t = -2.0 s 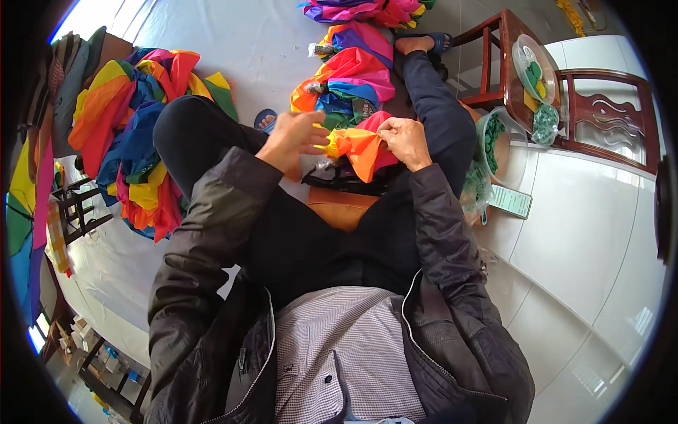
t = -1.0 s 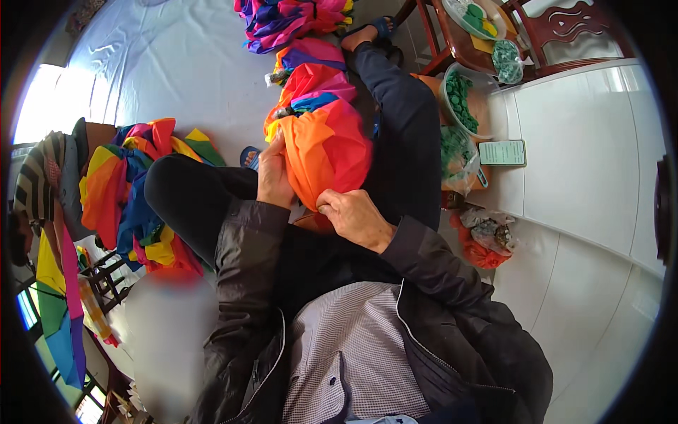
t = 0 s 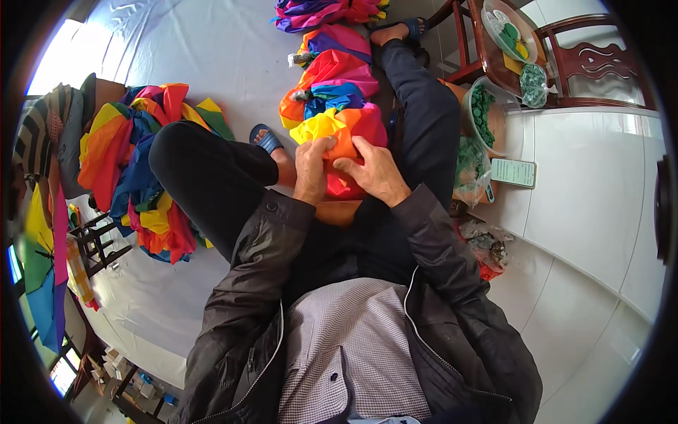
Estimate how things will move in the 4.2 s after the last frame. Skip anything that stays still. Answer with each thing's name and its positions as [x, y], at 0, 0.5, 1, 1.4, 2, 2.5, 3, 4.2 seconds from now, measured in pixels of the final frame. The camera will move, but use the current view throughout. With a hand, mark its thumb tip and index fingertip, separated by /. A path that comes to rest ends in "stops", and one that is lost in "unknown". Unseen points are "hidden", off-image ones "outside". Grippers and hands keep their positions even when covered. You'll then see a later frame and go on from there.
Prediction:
rainbow folding umbrella: [341, 146] [345, 151] [353, 155] [346, 153] [339, 158] [341, 164] [327, 148] [337, 154]
left hand: [326, 143]/[328, 134] [297, 128]/[318, 125] [335, 136]/[352, 136] [312, 129]/[330, 125] [302, 129]/[322, 127] [341, 161]/[342, 151] [294, 104]/[308, 100] [331, 126]/[336, 119]
right hand: [341, 154]/[349, 148] [373, 128]/[374, 128] [342, 178]/[341, 173] [331, 191]/[330, 174] [346, 159]/[343, 150] [358, 127]/[355, 123] [346, 112]/[348, 103] [356, 130]/[361, 136]

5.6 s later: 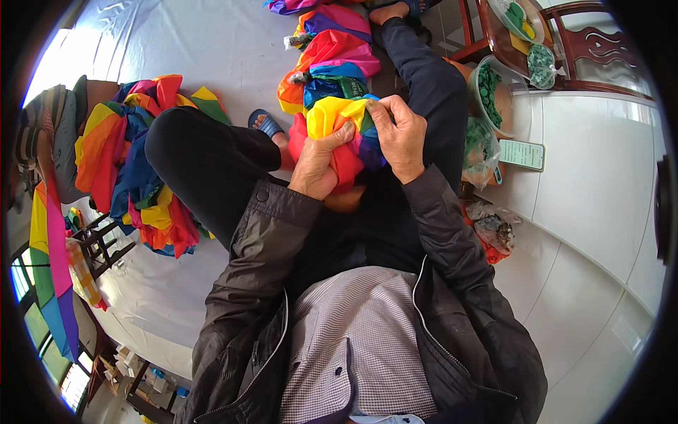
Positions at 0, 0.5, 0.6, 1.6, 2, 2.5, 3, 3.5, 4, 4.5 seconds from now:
rainbow folding umbrella: [339, 138] [339, 139] [342, 138] [351, 139] [350, 140] [353, 140] [351, 136] [340, 135] stops
small green toothed plastic cap: hidden hidden hidden hidden hidden hidden [489, 91] [378, 135] [372, 137] [371, 141]
left hand: [349, 124]/[346, 108] [348, 126]/[347, 110] [351, 127]/[351, 110] [340, 131]/[340, 118] [341, 132]/[338, 120] [344, 132]/[342, 119] [346, 125]/[342, 111] [345, 120]/[343, 106] [350, 122]/[348, 106] [351, 123]/[351, 108]
right hand: [368, 102]/[377, 109] [361, 107]/[371, 113] [365, 105]/[374, 113] [485, 107]/[485, 102] [480, 107]/[482, 105] [495, 102]/[496, 101] [491, 95]/[485, 90] [381, 142]/[377, 128] [376, 141]/[379, 130] [374, 143]/[382, 139]

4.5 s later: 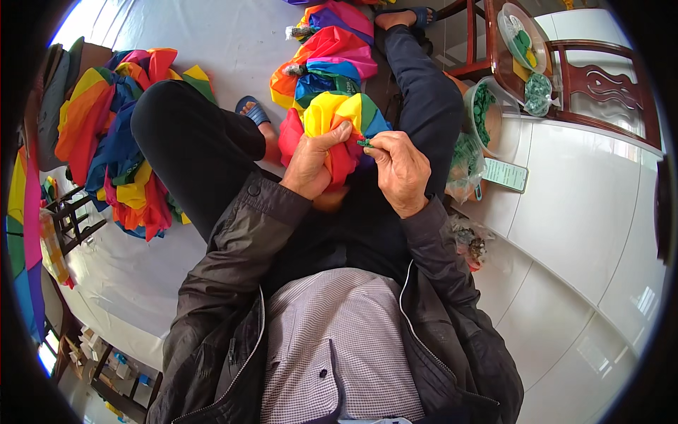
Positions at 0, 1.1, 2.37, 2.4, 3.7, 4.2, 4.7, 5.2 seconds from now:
left hand: [346, 122]/[347, 107] [350, 131]/[344, 109] [350, 152]/[348, 129] [350, 152]/[348, 129] [359, 152]/[353, 139] [349, 151]/[345, 137] [340, 147]/[338, 132] [335, 149]/[336, 136]
right hand: [367, 145]/[376, 142] [365, 147]/[376, 142] [347, 151]/[358, 154] [347, 152]/[357, 155] [358, 141]/[372, 149] [354, 140]/[366, 150] [340, 148]/[354, 158] [341, 153]/[354, 158]

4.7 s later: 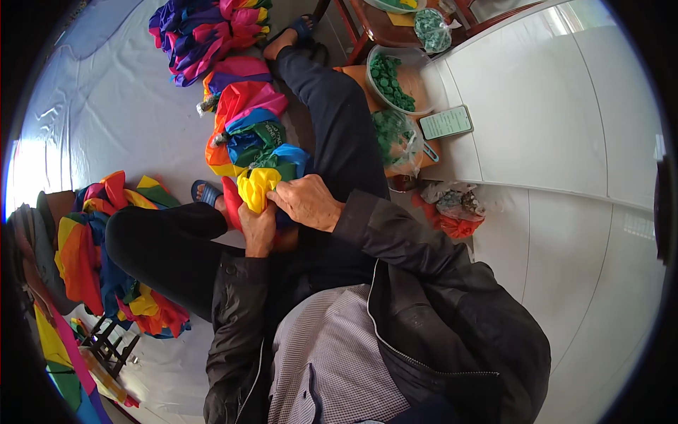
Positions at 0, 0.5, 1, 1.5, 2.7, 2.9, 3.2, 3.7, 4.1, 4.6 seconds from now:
right hand: [269, 196]/[286, 196] [272, 199]/[287, 197] [275, 196]/[291, 194] [285, 192]/[298, 189] [335, 34]/[330, 32] outside [389, 5]/outside [388, 7]/[395, 3] [393, 1]/outside outside

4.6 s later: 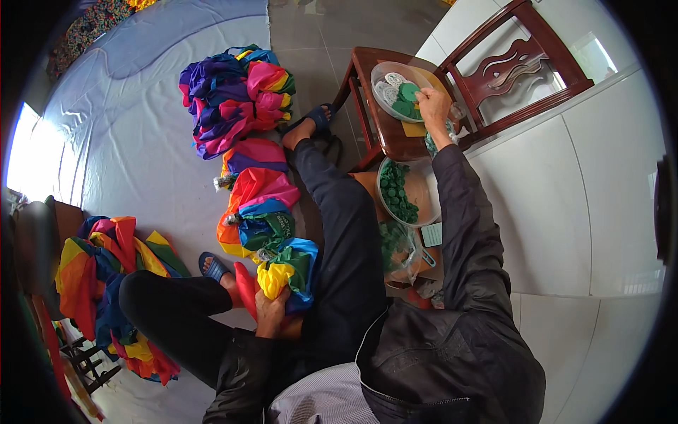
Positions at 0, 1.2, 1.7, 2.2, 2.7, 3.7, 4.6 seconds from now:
rainbow folding umbrella: [278, 277] [240, 309] [241, 313] [241, 315] [245, 313] [248, 319] [258, 335]
green fabric disc: [416, 102] [249, 274] [248, 287] [252, 293] [262, 302] [264, 310] [317, 350]
left hand: [287, 288]/[283, 279] [265, 313]/[249, 301] [266, 313]/[245, 302] [264, 307]/[240, 291] [269, 313]/[250, 299] [272, 314]/[254, 304] [315, 361]/[310, 349]
right hand: [415, 92]/[418, 92] [257, 280]/[256, 272] [259, 286]/[254, 279] [266, 294]/[255, 288] [273, 300]/[264, 295] [279, 311]/[269, 310] [271, 248]/[272, 253]

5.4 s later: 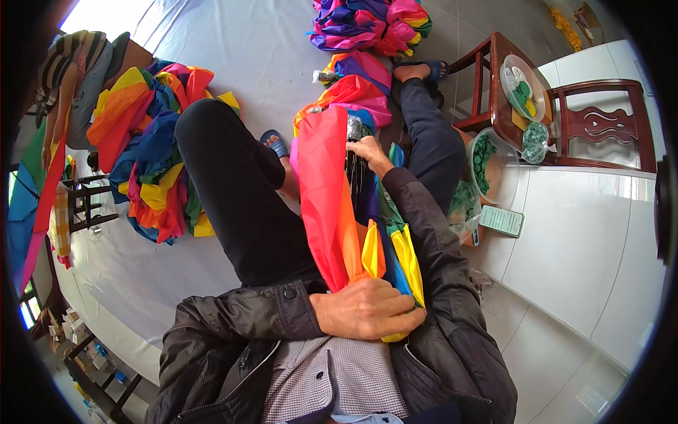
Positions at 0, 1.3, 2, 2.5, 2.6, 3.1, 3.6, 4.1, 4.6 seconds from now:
rainbow folding umbrella: [350, 217] [346, 171] [346, 172] [343, 173] [345, 171] [352, 171] [352, 175] [352, 184] [349, 188]
left hand: [399, 319]/[421, 309] [333, 218]/[344, 210] [332, 214]/[350, 203] [323, 211]/[350, 201] [326, 207]/[348, 199] [332, 191]/[365, 171] [323, 212]/[351, 183] [338, 223]/[363, 195] [337, 246]/[354, 221]
right hand: [344, 142]/[355, 149] [393, 115]/[382, 113] [388, 113]/[381, 117] [385, 114]/[376, 119] [383, 114]/[376, 120] [375, 121]/[367, 123] [362, 117]/[352, 125] [356, 110]/[350, 124] [369, 159]/[355, 162]

